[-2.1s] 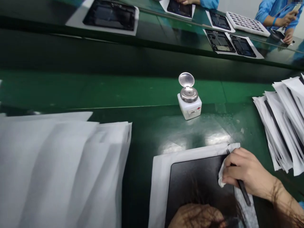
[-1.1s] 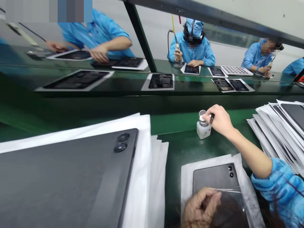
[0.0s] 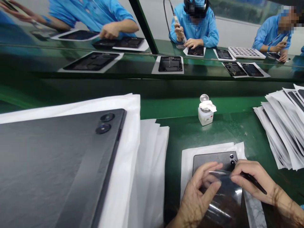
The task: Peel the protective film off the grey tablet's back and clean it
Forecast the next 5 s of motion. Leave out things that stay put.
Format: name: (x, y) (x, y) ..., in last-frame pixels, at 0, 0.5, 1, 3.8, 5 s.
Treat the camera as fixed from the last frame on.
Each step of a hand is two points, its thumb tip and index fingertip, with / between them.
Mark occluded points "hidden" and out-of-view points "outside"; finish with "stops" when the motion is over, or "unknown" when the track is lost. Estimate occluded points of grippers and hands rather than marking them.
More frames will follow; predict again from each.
black tweezers: (250, 179) (255, 164) (247, 170) (251, 173) (257, 163)
clear plastic film sheet: (224, 195) (227, 210) (228, 212) (233, 204) (235, 206)
left hand: (219, 181)/(215, 167) (227, 188)/(228, 189) (228, 190)/(231, 195) (225, 191)/(229, 194) (225, 192)/(228, 192)
right hand: (231, 179)/(232, 189) (243, 169)/(244, 166) (231, 180)/(237, 179) (239, 185)/(244, 180) (243, 160)/(250, 164)

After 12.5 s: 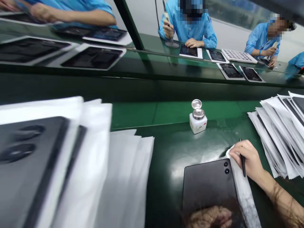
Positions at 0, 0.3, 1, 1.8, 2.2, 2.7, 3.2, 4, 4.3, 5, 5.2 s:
white cleaning cloth: (229, 153) (201, 110) stops
black tweezers: (243, 160) (217, 115) (255, 178) (251, 184) (251, 184) (253, 185) (253, 163) (248, 163) stops
clear plastic film sheet: hidden (228, 213) (226, 214) (231, 218) (231, 219) (231, 219) (228, 225) (229, 220) stops
right hand: (230, 151)/(229, 156) (205, 108)/(205, 114) (242, 186)/(244, 182) (236, 197)/(242, 197) (235, 197)/(241, 197) (236, 199)/(243, 199) (240, 165)/(246, 167) (233, 161)/(240, 164) stops

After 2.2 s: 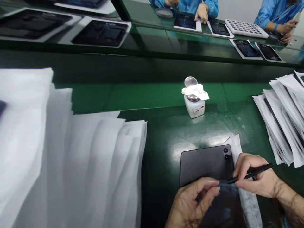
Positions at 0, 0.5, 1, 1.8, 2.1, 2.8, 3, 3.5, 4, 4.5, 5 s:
black tweezers: (252, 173) (254, 174) (255, 151) (250, 150) (250, 150) (250, 152) (250, 152) (259, 163) (256, 173) (257, 167) (252, 158)
right hand: (233, 185)/(240, 186) (234, 187)/(242, 188) (240, 153)/(247, 155) (233, 147)/(241, 151) (233, 147)/(240, 151) (233, 147)/(241, 152) (233, 148)/(240, 153) (245, 172)/(251, 169) (239, 185)/(245, 187) (239, 175)/(248, 174) (235, 156)/(243, 160)

